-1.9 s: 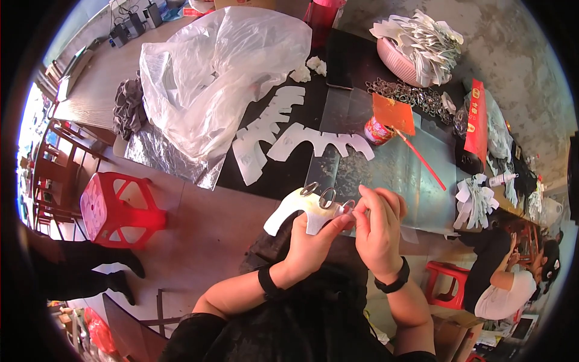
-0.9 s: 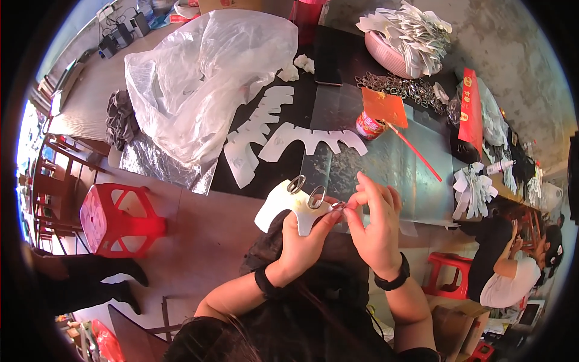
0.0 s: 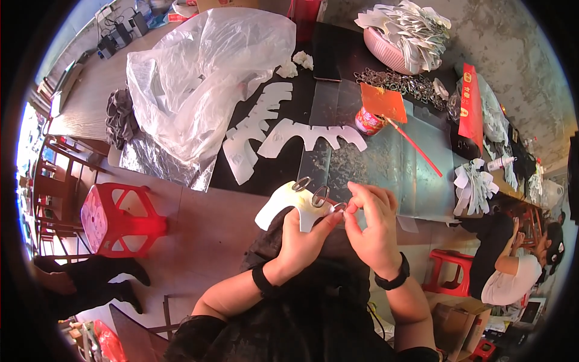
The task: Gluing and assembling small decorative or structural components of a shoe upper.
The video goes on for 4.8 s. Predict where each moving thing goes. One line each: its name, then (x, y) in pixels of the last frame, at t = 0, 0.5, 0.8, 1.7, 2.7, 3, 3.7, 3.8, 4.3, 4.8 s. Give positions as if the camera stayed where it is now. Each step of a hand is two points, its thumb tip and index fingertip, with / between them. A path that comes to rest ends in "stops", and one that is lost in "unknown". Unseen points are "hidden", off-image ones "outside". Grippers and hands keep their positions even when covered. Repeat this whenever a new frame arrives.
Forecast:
white shoe upper piece with metal rings: (306, 203) (307, 192) (308, 193) (305, 195) (308, 201) (308, 202) (318, 199) (318, 199) (325, 198) (323, 200)
left hand: (338, 216)/(336, 208) (336, 201)/(337, 191) (333, 195)/(333, 188) (333, 200)/(331, 194) (336, 208)/(333, 199) (334, 209)/(332, 200) (334, 213)/(333, 197) (337, 218)/(334, 197) (333, 213)/(334, 198) (339, 221)/(339, 206)
right hand: (349, 212)/(350, 183) (351, 204)/(355, 182) (345, 204)/(354, 178) (346, 201)/(341, 190) (348, 208)/(358, 195) (345, 209)/(347, 198) (346, 214)/(344, 215) stops

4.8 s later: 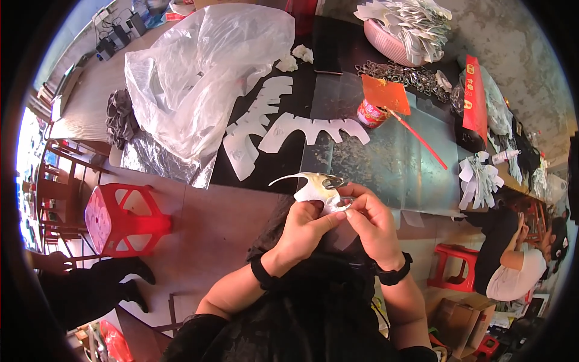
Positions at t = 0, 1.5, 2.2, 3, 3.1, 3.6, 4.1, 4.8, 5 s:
white shoe upper piece with metal rings: (326, 195) (318, 209) (339, 208) (323, 180) (324, 178) (319, 158) (339, 179) (324, 179) (321, 179)
left hand: (342, 216)/(343, 200) (325, 217)/(328, 206) (334, 239)/(353, 229) (324, 204)/(335, 198) (325, 204)/(336, 195) (340, 180)/(340, 166) (339, 179)/(343, 182) (338, 198)/(334, 182) (337, 198)/(330, 180)
right hand: (348, 213)/(347, 213) (346, 229)/(346, 227) (361, 227)/(357, 227) (349, 198)/(340, 199) (345, 197)/(339, 194) (375, 193)/(370, 175) (363, 191)/(364, 179) (351, 182)/(352, 176) (348, 185)/(351, 183)

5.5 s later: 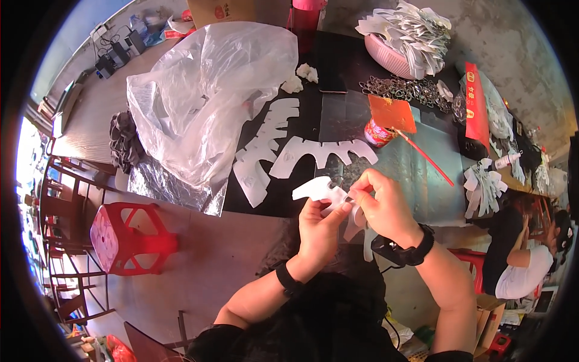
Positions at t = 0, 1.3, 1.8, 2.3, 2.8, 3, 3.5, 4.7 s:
white shoe upper piece with metal rings: (331, 194) (331, 200) (322, 198) (322, 196) (319, 202) (317, 202) (326, 200) (336, 201)
left hand: (345, 205)/(335, 195) (351, 213)/(340, 198) (327, 202)/(332, 198) (326, 198)/(337, 198) (329, 201)/(325, 196) (330, 199)/(326, 197) (335, 204)/(329, 194) (337, 204)/(327, 192)
right hand: (352, 192)/(357, 193) (349, 188)/(351, 191) (343, 193)/(343, 193) (343, 193)/(343, 189) (341, 201)/(342, 198) (338, 200)/(342, 200) (346, 199)/(348, 199) (361, 173)/(365, 163)

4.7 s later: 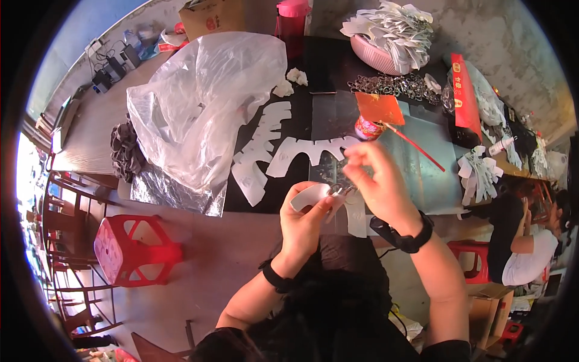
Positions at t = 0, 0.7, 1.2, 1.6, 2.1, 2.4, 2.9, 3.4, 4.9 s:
white shoe upper piece with metal rings: (327, 195) (324, 195) (324, 195) (323, 196) (313, 193) (314, 185) (314, 189) (312, 185) (311, 185)
left hand: (329, 198)/(318, 188) (305, 189)/(295, 180) (305, 189)/(295, 178) (307, 191)/(298, 181) (308, 189)/(294, 173) (328, 200)/(312, 190) (331, 199)/(316, 191) (330, 192)/(313, 193) (328, 193)/(309, 188)
right hand: (348, 165)/(351, 156) (489, 254)/(463, 208) (480, 243)/(451, 208) (373, 181)/(367, 167) (337, 191)/(332, 184) (336, 188)/(334, 183) (331, 185)/(337, 186) (329, 180)/(335, 180) (332, 178)/(331, 173)

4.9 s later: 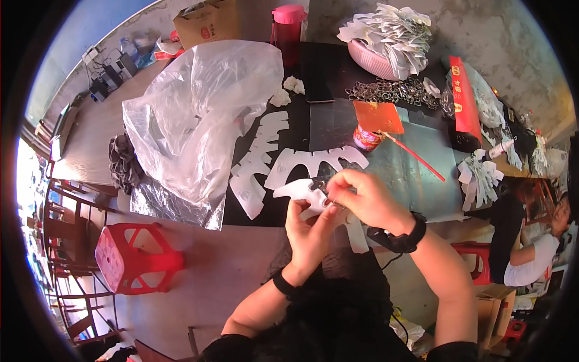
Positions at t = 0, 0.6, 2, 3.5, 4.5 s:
white shoe upper piece with metal rings: (315, 196) (334, 206) (322, 212) (308, 219) (331, 226)
left hand: (332, 205)/(313, 199) (344, 217)/(335, 199) (337, 222)/(340, 216) (331, 223)/(326, 213) (305, 256)/(310, 202)
right hand: (336, 190)/(335, 184) (357, 211)/(353, 198) (359, 217)/(361, 212) (342, 225)/(343, 212) (364, 224)/(370, 221)

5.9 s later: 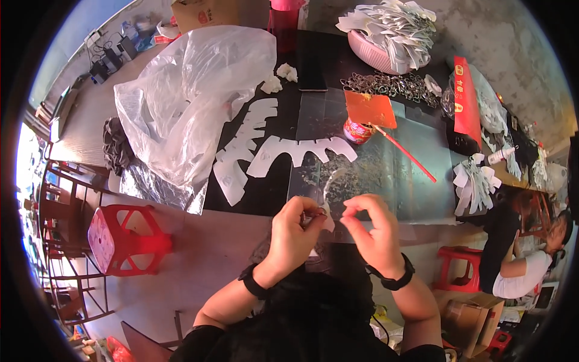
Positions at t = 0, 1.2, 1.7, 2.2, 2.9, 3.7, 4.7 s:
white shoe upper piece with metal rings: (327, 215) (328, 210) (327, 211) (326, 206) (325, 200) (298, 252) (332, 200)
right hand: (344, 218)/(348, 204) (333, 218)/(335, 200) (334, 218)/(337, 201) (332, 220)/(336, 211) (330, 211)/(334, 209) (337, 212)/(337, 205) (351, 205)/(347, 208)

